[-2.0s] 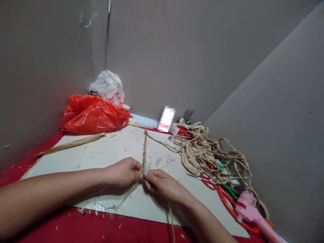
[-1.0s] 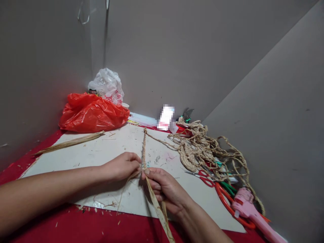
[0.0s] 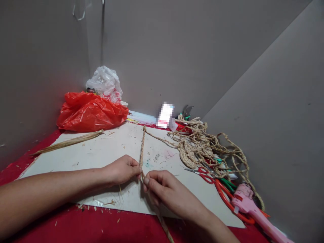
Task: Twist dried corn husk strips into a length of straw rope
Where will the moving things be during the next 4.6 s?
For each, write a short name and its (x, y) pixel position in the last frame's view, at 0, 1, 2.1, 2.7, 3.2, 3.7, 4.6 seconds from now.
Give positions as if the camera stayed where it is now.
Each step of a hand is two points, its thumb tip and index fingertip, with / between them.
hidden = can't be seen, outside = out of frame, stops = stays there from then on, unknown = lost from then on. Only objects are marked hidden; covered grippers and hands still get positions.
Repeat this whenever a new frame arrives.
left hand: (143, 172)/(139, 180) (145, 174)/(143, 181) (142, 168)/(144, 174) (144, 174)/(141, 184) (140, 175)/(140, 182) (147, 176)/(145, 181) (140, 173)/(136, 182)
right hand: (144, 180)/(147, 193) (142, 169)/(150, 183) (146, 171)/(144, 177) (141, 177)/(143, 188) (140, 174)/(143, 191) (150, 175)/(156, 191) (142, 169)/(145, 182)

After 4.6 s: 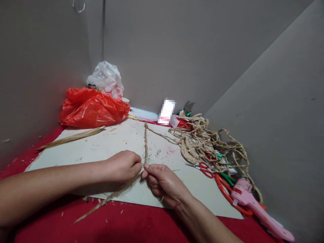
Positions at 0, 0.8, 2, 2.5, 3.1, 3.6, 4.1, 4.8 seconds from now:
braided corn husk rope: (146, 145) (144, 145) (143, 136) (140, 132) (142, 147) (140, 145) stops
wide dried corn husk: (72, 137) (72, 137) (75, 142) (73, 137) (161, 186) (177, 190) (180, 174) (155, 172)
left hand: (142, 167)/(138, 176) (143, 167)/(142, 176) (144, 174)/(148, 173) (147, 170)/(148, 169) (142, 168)/(137, 172) (140, 164)/(135, 168) stops
right hand: (144, 163)/(147, 176) (144, 166)/(145, 176) (103, 130)/(100, 132) (97, 129)/(96, 130) (163, 137)/(166, 129) (165, 144)/(169, 147) (167, 137)/(167, 140) (156, 143)/(159, 144)

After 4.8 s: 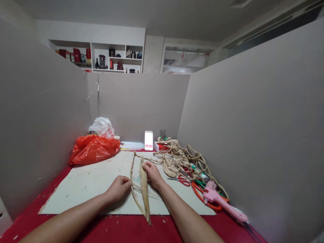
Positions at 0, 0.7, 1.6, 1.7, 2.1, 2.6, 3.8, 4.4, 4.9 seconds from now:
braided corn husk rope: (132, 168) (131, 169) (132, 170) (132, 169) (132, 170) (132, 171) (133, 170) (128, 165) (127, 163)
wide dried corn husk: (144, 189) (143, 190) (142, 193) (142, 191) (142, 191) (142, 193) (144, 189) (142, 183) (126, 196)
left hand: (133, 183)/(130, 190) (132, 184)/(130, 190) (132, 186)/(130, 191) (133, 186)/(130, 191) (133, 186)/(131, 191) (133, 187)/(130, 192) (133, 187)/(132, 194) (130, 179)/(128, 185) (126, 177)/(127, 180)
right hand: (143, 167)/(146, 167) (141, 168)/(143, 169) (140, 168)/(144, 170) (140, 168)/(144, 170) (141, 169)/(144, 170) (141, 168)/(144, 170) (142, 167)/(146, 170) (137, 172)/(142, 174) (128, 189)/(132, 191)

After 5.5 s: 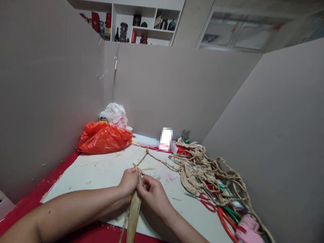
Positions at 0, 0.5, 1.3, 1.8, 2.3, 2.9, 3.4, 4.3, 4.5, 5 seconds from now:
wide dried corn husk: (134, 212) (142, 204) (144, 215) (137, 221) (137, 211) (140, 209) (138, 218) (147, 210) (135, 222) (155, 212)
narrow corn husk strip: hidden hidden hidden hidden hidden hidden hidden (164, 202) (163, 200) (162, 194)
left hand: (142, 172)/(142, 175) (139, 166)/(139, 174) (143, 167)/(142, 175) (144, 169)/(142, 177) (140, 165)/(139, 171) (141, 165)/(140, 173) (145, 169)/(143, 175) (139, 165)/(138, 172) (140, 167)/(139, 173) (140, 169)/(140, 175)
right hand: (139, 184)/(145, 190) (152, 183)/(156, 189) (151, 187)/(154, 191) (146, 191)/(146, 195) (148, 187)/(153, 192) (147, 180)/(147, 185) (143, 188)/(144, 194) (173, 164)/(173, 170) unknown

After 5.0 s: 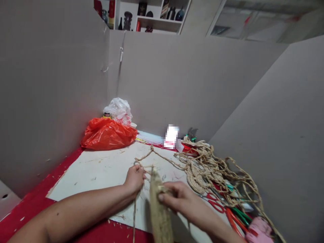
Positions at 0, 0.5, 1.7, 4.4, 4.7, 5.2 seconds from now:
braided corn husk rope: (144, 157) (148, 169) (145, 156) hidden (144, 156) (146, 156)
wide dried corn husk: (159, 209) (100, 172) stops
narrow corn husk strip: (170, 193) (152, 189) (141, 201) (150, 194) (161, 188) (148, 191)
left hand: (144, 166)/(144, 172) (156, 184)/(152, 189) (144, 167)/(144, 173) unknown
right hand: (152, 198)/(158, 206) (132, 147)/(130, 151) (146, 178)/(148, 175) (134, 147)/(130, 151) (155, 168)/(155, 169) (150, 180)/(152, 185)

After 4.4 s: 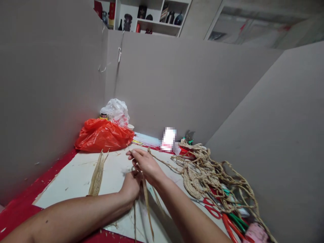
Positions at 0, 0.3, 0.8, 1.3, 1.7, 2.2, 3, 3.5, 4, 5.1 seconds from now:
braided corn husk rope: hidden (142, 160) (143, 160) (144, 161) (144, 160) (145, 161) (143, 162) (144, 162) (148, 161) (152, 174)
narrow corn husk strip: (147, 201) (158, 195) (145, 198) (139, 207) (136, 210) (135, 214) (141, 209) (146, 206) (160, 221) (161, 230)
thin corn husk strip: hidden hidden hidden hidden hidden hidden (135, 215) (135, 218) (116, 189) (120, 198)
right hand: (131, 151)/(127, 155) (153, 173)/(153, 174) (147, 185)/(149, 191) (146, 186)/(147, 189) (146, 188)/(147, 193) (147, 193)/(147, 196) unknown

